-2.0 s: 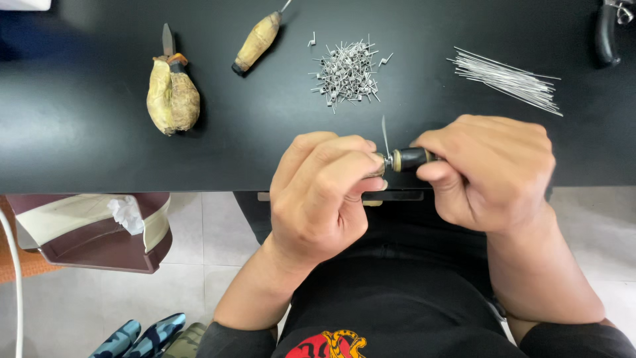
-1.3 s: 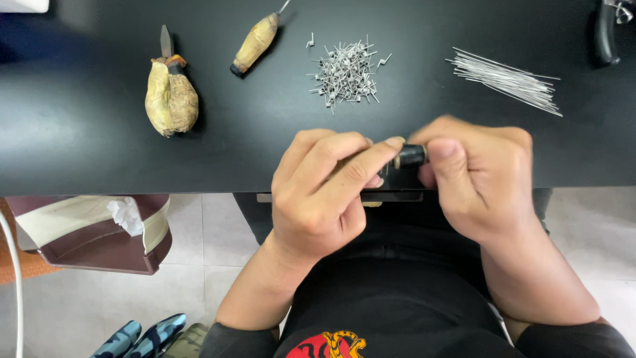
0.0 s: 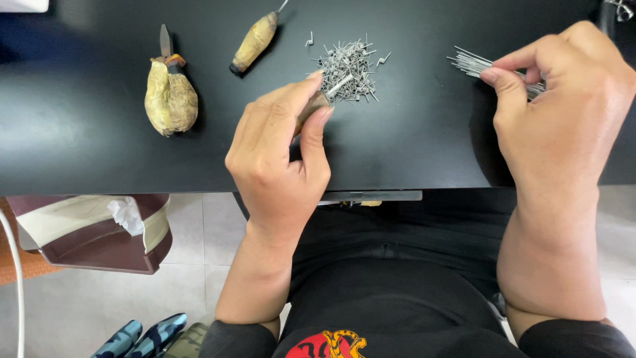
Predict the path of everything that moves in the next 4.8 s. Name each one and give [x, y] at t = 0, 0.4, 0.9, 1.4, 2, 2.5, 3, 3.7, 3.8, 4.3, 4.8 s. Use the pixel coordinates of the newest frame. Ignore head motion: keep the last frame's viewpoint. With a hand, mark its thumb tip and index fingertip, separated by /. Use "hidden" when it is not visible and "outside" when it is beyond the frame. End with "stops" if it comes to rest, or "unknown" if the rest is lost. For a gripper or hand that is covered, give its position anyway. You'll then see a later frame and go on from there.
wooden-handled mandrel tool: [314, 104] [346, 154] [363, 197] [367, 193] [363, 163] [375, 181] [349, 186] [363, 168] [372, 171] [352, 164] [368, 163]
black cylindrical winding tool: hidden [530, 106] hidden hidden [423, 158] [411, 177] [421, 175] [416, 161] [412, 163] [410, 158] [412, 152]
thin metal spring wire: hidden hidden [391, 204] [400, 190] [379, 125] [391, 205] [390, 200] [385, 179] [384, 179] [383, 170] [384, 162]
left hand: [319, 100]/[317, 80] [346, 153]/[369, 116] [371, 199]/[403, 153] [378, 204]/[403, 164] [362, 156]/[384, 138] [380, 187]/[395, 157] [371, 161]/[406, 154] [353, 151]/[393, 146] [371, 166]/[389, 152] [356, 142]/[391, 140] [368, 149]/[386, 137]
right hand: [486, 65]/[500, 71] [473, 85]/[470, 99] [401, 176]/[400, 200] [416, 173]/[408, 192] [419, 151]/[415, 146] [417, 188]/[426, 169] [445, 169]/[433, 197] [396, 190]/[422, 132] [430, 144]/[425, 159] [417, 140]/[420, 153] [395, 158]/[407, 137]

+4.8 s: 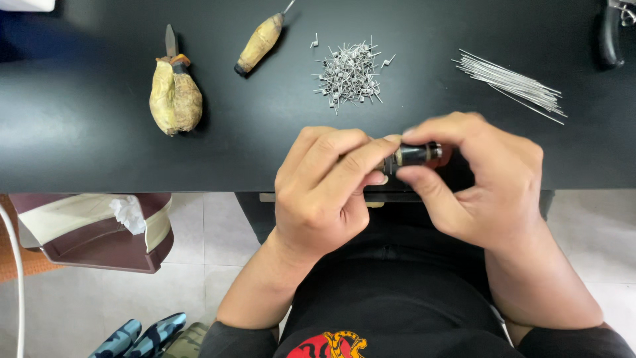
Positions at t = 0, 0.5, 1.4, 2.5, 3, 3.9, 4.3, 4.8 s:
wooden-handled mandrel tool: [374, 165] [361, 154] [309, 104] [367, 196] [369, 197] [360, 162] [366, 165] [380, 184]
black cylindrical winding tool: [416, 154] [425, 141] hidden hidden hidden [450, 155] [425, 156] [417, 178]
thin metal spring wire: [391, 164] [393, 146] [326, 36] stops
thin metal spring wire: hidden hidden hidden [398, 204] [399, 207] [385, 122] [382, 128] [398, 213]
left hand: [374, 150]/[392, 139] [374, 160]/[362, 146] [312, 100]/[317, 69] [376, 198]/[409, 150] [379, 201]/[411, 155] [359, 157]/[382, 135] [366, 160]/[385, 140] [383, 194]/[392, 163]
right hand: [399, 160]/[412, 139] [413, 144]/[399, 118] [505, 67]/[513, 73] [406, 173]/[402, 200] [410, 175]/[402, 201] [431, 169]/[437, 139] [431, 142]/[426, 149] [406, 190]/[429, 176]

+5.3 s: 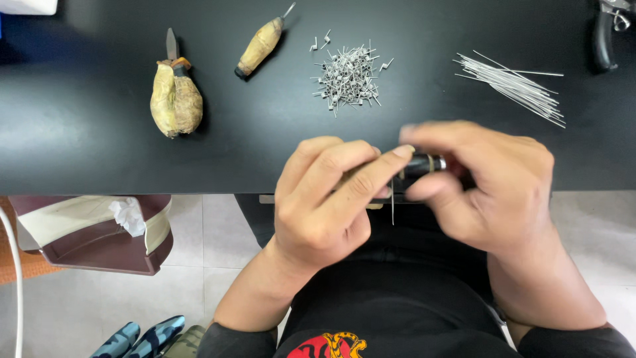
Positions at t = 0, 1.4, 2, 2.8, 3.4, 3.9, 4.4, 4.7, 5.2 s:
wooden-handled mandrel tool: [358, 177] [378, 174] [380, 170] [316, 110] [309, 109] [318, 121] [331, 142] [363, 175] [371, 204]
black cylindrical winding tool: [422, 165] [423, 165] [419, 163] hidden hidden hidden [546, 75] [525, 144] [491, 141]
thin metal spring wire: [393, 199] [396, 176] [399, 164] hidden hidden hidden hidden hidden hidden
thin metal spring wire: hidden hidden hidden hidden hidden hidden [501, 59] [472, 104] [402, 211]
left hand: [371, 159]/[402, 148] [366, 151]/[406, 145] [377, 174]/[366, 195] [333, 96]/[322, 86] [315, 106]/[312, 75] [317, 123]/[328, 86] [338, 140]/[349, 108] [373, 171]/[398, 143] [379, 208]/[413, 167]
right hand: [409, 186]/[409, 139] [442, 139]/[444, 196] [433, 149]/[417, 189] [494, 76]/[506, 80] [493, 74]/[503, 80] [484, 78]/[499, 69] [513, 63]/[521, 70] [468, 117]/[467, 135] [421, 174]/[407, 210]

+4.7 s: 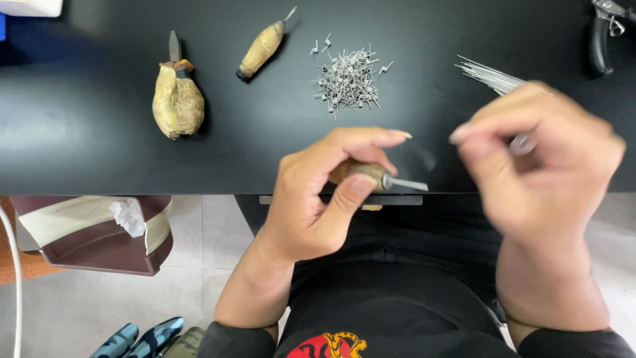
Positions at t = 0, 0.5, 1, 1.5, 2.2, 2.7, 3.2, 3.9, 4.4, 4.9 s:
wooden-handled mandrel tool: [362, 175] [370, 203] [368, 194] [359, 136] [375, 161] [375, 167] [373, 167] [377, 170] [378, 166] [376, 158]
black cylindrical winding tool: [522, 144] [488, 142] [457, 140] [430, 138] [414, 160] [416, 162] [415, 158] [422, 161] [423, 157] [412, 152]
thin metal spring wire: [470, 106] [401, 211] [398, 200] [376, 102] [394, 137] [395, 138] [397, 174] [396, 175] [394, 163] [392, 151]
left hand: [372, 171]/[397, 144] [378, 207]/[411, 167] [382, 205]/[403, 168] [358, 133]/[377, 114] [381, 160]/[392, 146] [371, 162]/[374, 165] [370, 153]/[379, 156] [358, 145]/[408, 135] [373, 144]/[397, 152] [370, 145]/[371, 166]
right hand: [465, 118]/[465, 136] [420, 174]/[406, 209] [426, 176]/[405, 199] [414, 143]/[415, 120] [417, 150]/[401, 159] [425, 168]/[416, 143] [421, 159]/[421, 143] [444, 132]/[439, 193] [438, 123]/[443, 191] [426, 140]/[425, 175]

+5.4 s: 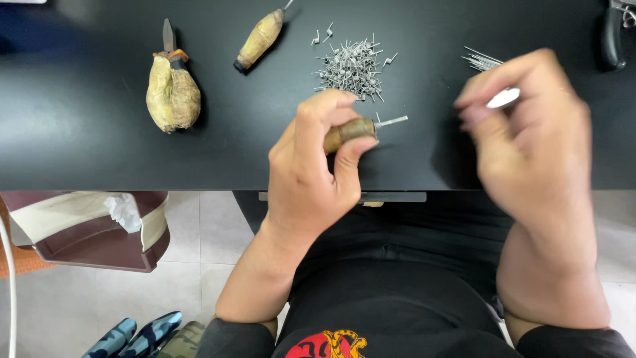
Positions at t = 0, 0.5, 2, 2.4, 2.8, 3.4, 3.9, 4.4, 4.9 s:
wooden-handled mandrel tool: [351, 132] [319, 107] [382, 188] [373, 157] [384, 172] [393, 180] [389, 172] [391, 167] [386, 166]
black cylindrical winding tool: [503, 98] hidden hidden [446, 156] [415, 168] [435, 173] [430, 165] [429, 164] [429, 157]
thin metal spring wire: hidden hidden [410, 195] [396, 118] [402, 141] hidden hidden [404, 149] [408, 169]
left hand: [366, 130]/[350, 103] [338, 85]/[327, 79] [394, 202]/[423, 161] [374, 149]/[395, 133] [390, 170]/[403, 153] [381, 160]/[421, 156] [378, 152]/[408, 154] [382, 159]/[388, 165] [383, 152]/[397, 152]
right hand: [475, 105]/[481, 96] [494, 75]/[507, 80] [433, 159]/[427, 185] [426, 169]/[430, 140] [425, 156]/[409, 169] [461, 172]/[446, 180] [452, 168]/[442, 171] [443, 173]/[431, 152] [431, 164]/[432, 138]

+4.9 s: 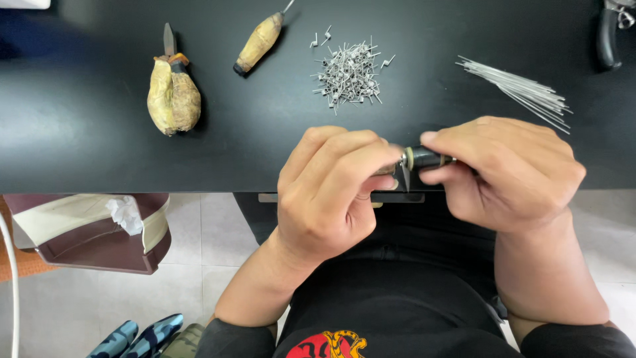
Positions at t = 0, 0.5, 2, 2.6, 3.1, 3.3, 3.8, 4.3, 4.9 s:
wooden-handled mandrel tool: [383, 167] [378, 163] [312, 117] [370, 197] [370, 196] [373, 188] [370, 145] [384, 165] [389, 164]
black cylindrical winding tool: [425, 158] [424, 152] [546, 93] [529, 120] [512, 148] [503, 162] [436, 133] [422, 160] [424, 156]
thin metal spring wire: hidden hidden [497, 59] [401, 207] [402, 207] [422, 154] [387, 111] [404, 197] [402, 190]
left hand: [379, 154]/[393, 154] [381, 151]/[386, 153] [325, 113]/[324, 80] [378, 197]/[410, 151] [381, 206]/[410, 158] [376, 185]/[407, 166] [368, 139]/[389, 123] [387, 168]/[400, 144] [387, 156]/[403, 146]
right hand: [428, 165]/[428, 140] [415, 158]/[419, 141] [506, 68]/[505, 63] [408, 176]/[410, 198] [415, 185]/[408, 203] [431, 156]/[469, 135] [434, 129]/[440, 136] [405, 166]/[433, 157] [451, 129]/[441, 146]

